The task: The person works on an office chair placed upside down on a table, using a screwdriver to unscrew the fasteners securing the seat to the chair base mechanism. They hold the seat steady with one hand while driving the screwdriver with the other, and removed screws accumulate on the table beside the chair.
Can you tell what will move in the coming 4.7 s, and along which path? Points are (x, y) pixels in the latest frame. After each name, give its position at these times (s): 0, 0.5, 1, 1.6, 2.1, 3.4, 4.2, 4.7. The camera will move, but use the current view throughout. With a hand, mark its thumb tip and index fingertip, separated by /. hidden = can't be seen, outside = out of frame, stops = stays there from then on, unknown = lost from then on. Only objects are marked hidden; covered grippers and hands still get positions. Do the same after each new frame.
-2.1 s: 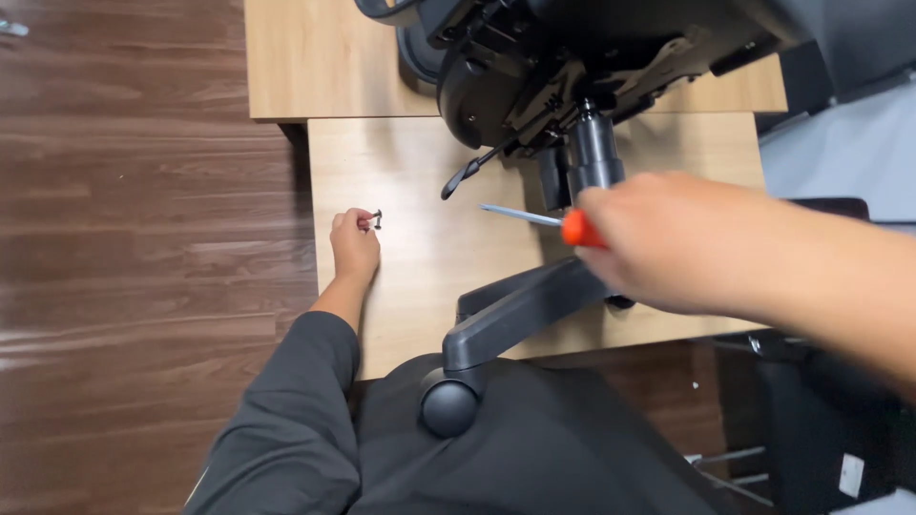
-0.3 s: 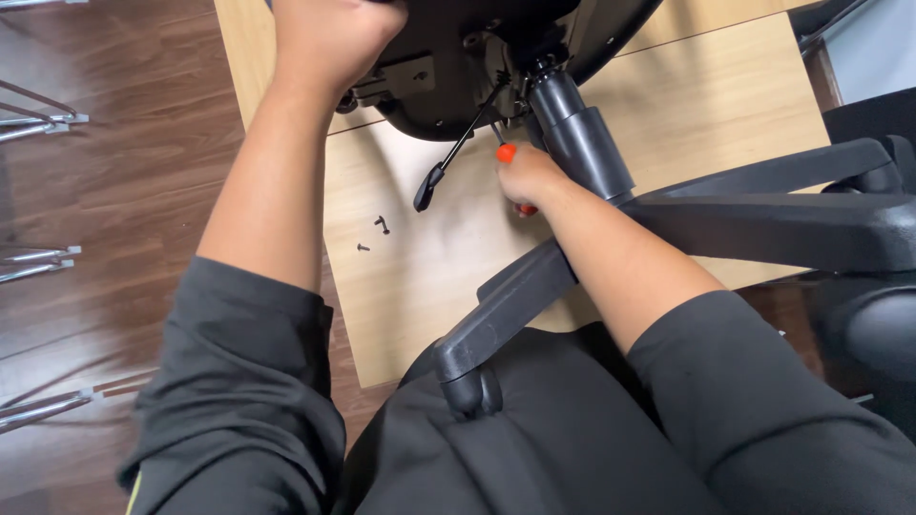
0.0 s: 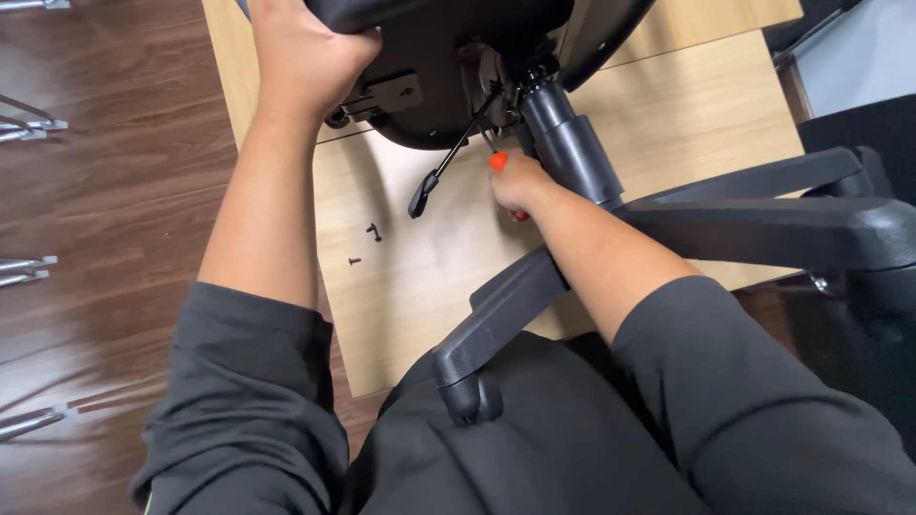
black office chair: (538, 89) (529, 81) (518, 57) (521, 55) outside outside outside outside
orange and blue screwdriver: (499, 163) (501, 169) (498, 177) (503, 166) (525, 144) (542, 137) (558, 137) (569, 146)
left hand: (361, 32)/outside (360, 35)/outside (364, 37)/outside (364, 36)/outside (379, 8)/outside outside outside outside
right hand: (491, 172)/(500, 171) (495, 179)/(507, 170) (488, 186)/(504, 184) (494, 174)/(505, 185) (513, 155)/(523, 171) (530, 141)/(552, 145) (551, 135)/(567, 131) (555, 148)/(567, 146)

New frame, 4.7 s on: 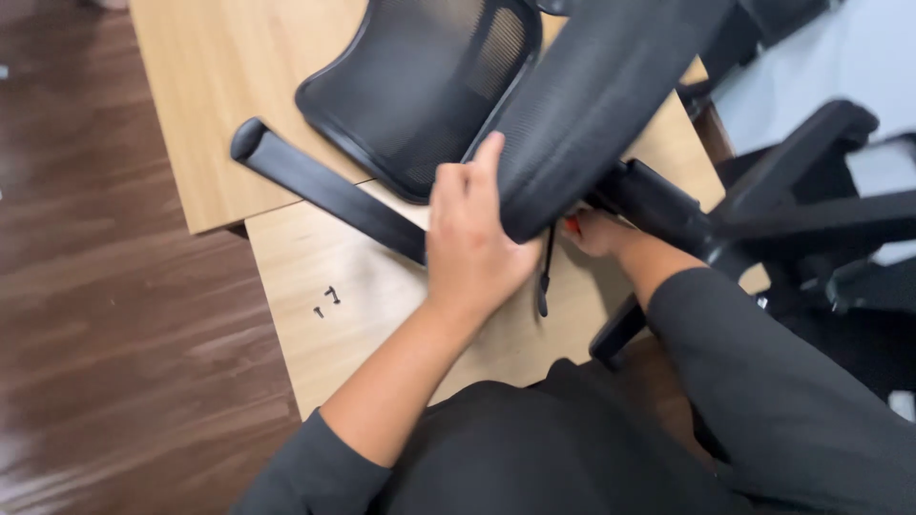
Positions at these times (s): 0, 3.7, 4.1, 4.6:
black office chair: (608, 179) (602, 234) (595, 236) (602, 235)
orange and blue screwdriver: (572, 225) (794, 381) (808, 340) (811, 314)
left hand: (526, 222)/(491, 129) (479, 207)/(462, 179) (460, 221)/(435, 196) (488, 213)/(458, 182)
right hand: (562, 229)/(569, 221) (738, 353)/(743, 324) (749, 322)/(754, 307) (758, 300)/(772, 298)

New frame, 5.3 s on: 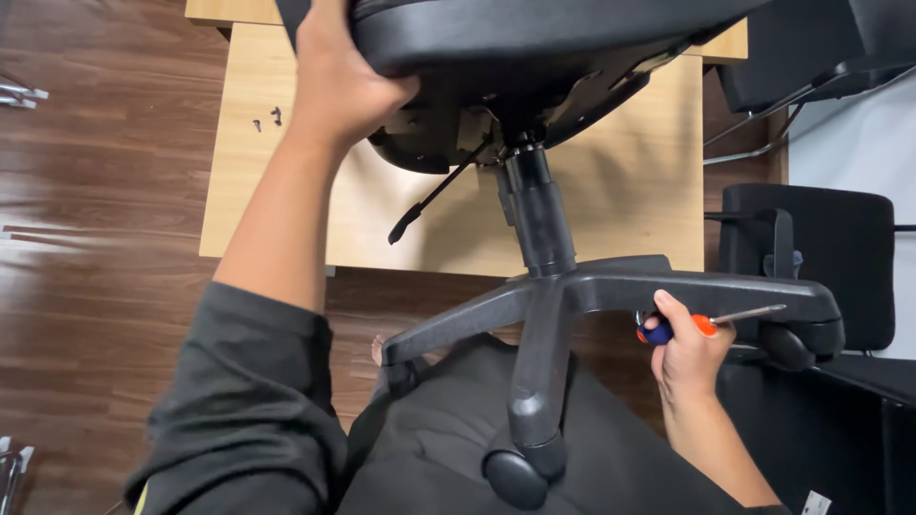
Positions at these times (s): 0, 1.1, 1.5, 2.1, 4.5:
black office chair: (522, 145) (483, 137) (471, 125) (485, 119) hidden
orange and blue screwdriver: (701, 325) (463, 238) (484, 230) (488, 200) (490, 193)
left hand: (407, 70)/outside (390, 64)/outside stops
right hand: (660, 294)/(674, 296) (450, 251)/(448, 256) (480, 253)/(493, 251) (473, 210)/(489, 216) (472, 193)/(500, 193)

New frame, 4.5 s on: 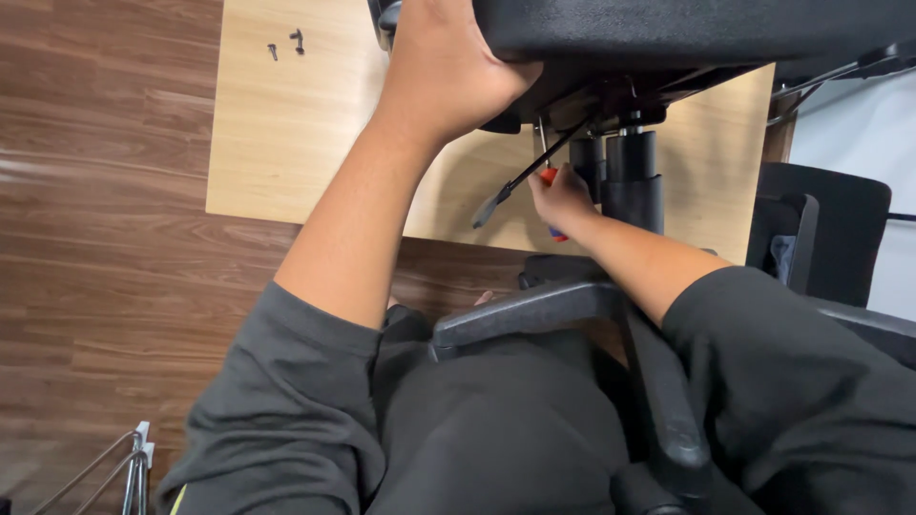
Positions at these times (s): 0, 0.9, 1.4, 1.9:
black office chair: hidden (629, 120) (637, 120) (647, 125)
orange and blue screwdriver: (547, 175) (542, 172) (543, 173) (541, 203)
right hand: (529, 174)/(556, 175) (520, 167)/(544, 173) (528, 167)/(532, 171) (526, 204)/(539, 205)

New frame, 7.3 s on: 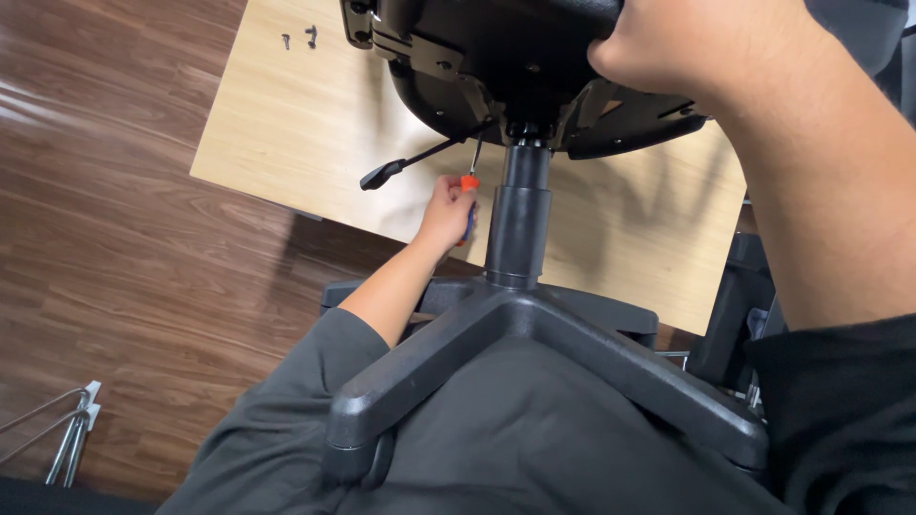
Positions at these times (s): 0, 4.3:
left hand: (474, 191)/(467, 182) (495, 189)/(493, 194)

